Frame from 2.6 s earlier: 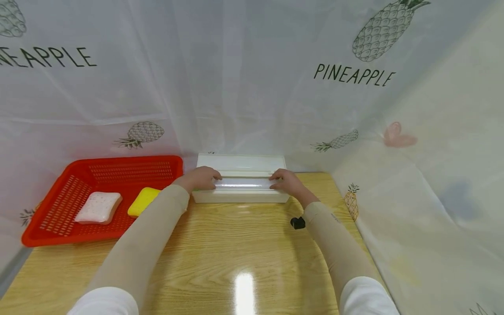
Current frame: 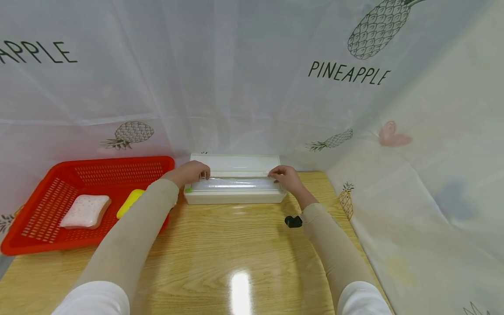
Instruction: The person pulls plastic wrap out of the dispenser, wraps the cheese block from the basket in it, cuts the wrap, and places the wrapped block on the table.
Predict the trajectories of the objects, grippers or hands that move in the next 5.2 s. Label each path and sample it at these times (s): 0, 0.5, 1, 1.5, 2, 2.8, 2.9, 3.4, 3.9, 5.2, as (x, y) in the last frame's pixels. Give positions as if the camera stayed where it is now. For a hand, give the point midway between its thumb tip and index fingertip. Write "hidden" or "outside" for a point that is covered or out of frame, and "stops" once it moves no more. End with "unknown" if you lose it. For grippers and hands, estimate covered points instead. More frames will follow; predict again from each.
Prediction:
clear plastic wrap sheet: (239, 181) (236, 182) (237, 180) (238, 177) (237, 173) (241, 163) (241, 162) (244, 157) (246, 157) (250, 231)
left hand: (202, 180) (198, 180) (199, 179) (197, 171) (192, 161) (189, 143) (188, 141) (185, 129) (181, 129) (164, 265)
right hand: (271, 175) (271, 175) (273, 174) (279, 168) (285, 156) (298, 137) (301, 134) (312, 124) (324, 120) (348, 228)

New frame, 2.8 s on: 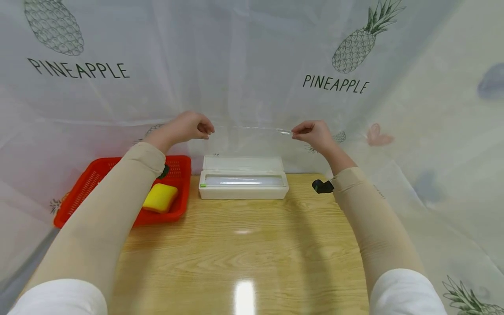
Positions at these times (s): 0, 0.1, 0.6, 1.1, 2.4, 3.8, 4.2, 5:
clear plastic wrap sheet: (249, 154) (249, 153) (251, 147) (252, 145) (252, 190) (247, 238) stops
left hand: (209, 135) (209, 134) (208, 123) (207, 121) (193, 210) (201, 301) (203, 301) (192, 299)
right hand: (295, 134) (297, 132) (304, 122) (312, 118) (327, 197) (303, 285) (298, 285) (302, 282)

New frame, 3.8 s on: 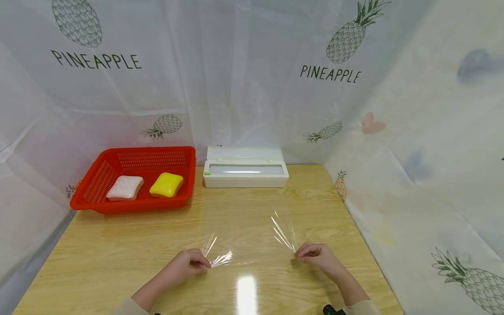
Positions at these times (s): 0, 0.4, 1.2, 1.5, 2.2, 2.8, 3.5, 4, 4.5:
yellow cheese block: (166, 185) (166, 185) (166, 185) (166, 185) (166, 185) (166, 185) (171, 181) (172, 178) (169, 166)
left hand: (208, 274) (209, 277) (199, 274) (189, 256) (171, 190) (172, 182) (174, 186) (175, 182) (170, 169)
right hand: (302, 262) (297, 263) (301, 261) (303, 254) (267, 217) (243, 227) (238, 231) (239, 224) (236, 213)

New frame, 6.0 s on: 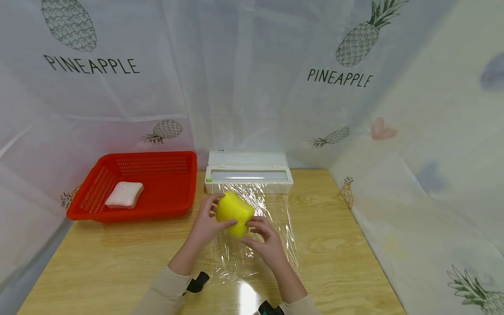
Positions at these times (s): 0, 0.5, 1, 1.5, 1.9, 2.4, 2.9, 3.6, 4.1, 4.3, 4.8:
yellow cheese block: (235, 214) (247, 224) (254, 233) (251, 238) stops
left hand: (230, 210) (237, 229) (243, 239) (240, 245) (240, 246) (222, 256) (210, 278) (209, 287) (210, 286) (210, 286) (209, 280)
right hand: (244, 235) (260, 234) (267, 240) (264, 246) (263, 244) (283, 251) (301, 270) (298, 284) (299, 282) (299, 281) (302, 271)

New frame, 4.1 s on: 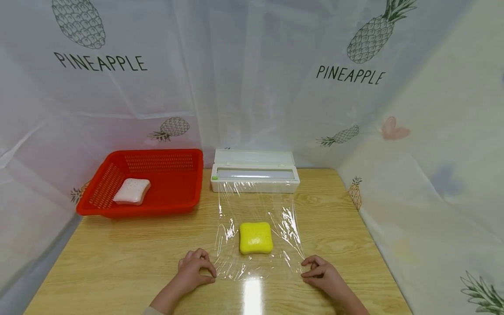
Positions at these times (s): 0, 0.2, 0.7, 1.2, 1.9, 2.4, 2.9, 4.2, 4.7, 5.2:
clear plastic wrap sheet: (257, 229) (257, 229) (257, 225) (257, 221) stops
left hand: (215, 285) (215, 284) (214, 278) (213, 263) (214, 243) (218, 240) (220, 241) (225, 242) (226, 246) (250, 253)
right hand: (305, 283) (305, 282) (308, 272) (310, 256) (304, 242) (299, 238) (295, 238) (292, 242) (286, 245) (262, 251)

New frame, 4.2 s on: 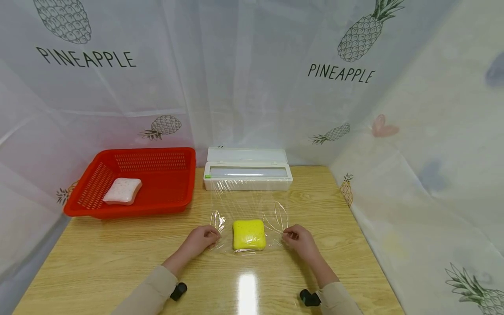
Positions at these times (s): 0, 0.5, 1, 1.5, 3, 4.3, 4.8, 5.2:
yellow cheese block: (249, 234) (249, 234) (248, 235) (248, 234) (248, 220) (247, 210) stops
clear plastic wrap sheet: (250, 217) (249, 217) (249, 217) (249, 217) (248, 205) (248, 202) stops
left hand: (218, 240) (220, 244) (243, 252) (244, 250) (244, 223) (244, 212) (243, 209) (242, 203)
right hand: (285, 239) (279, 243) (255, 249) (251, 250) (252, 219) (253, 209) (253, 208) (253, 203)

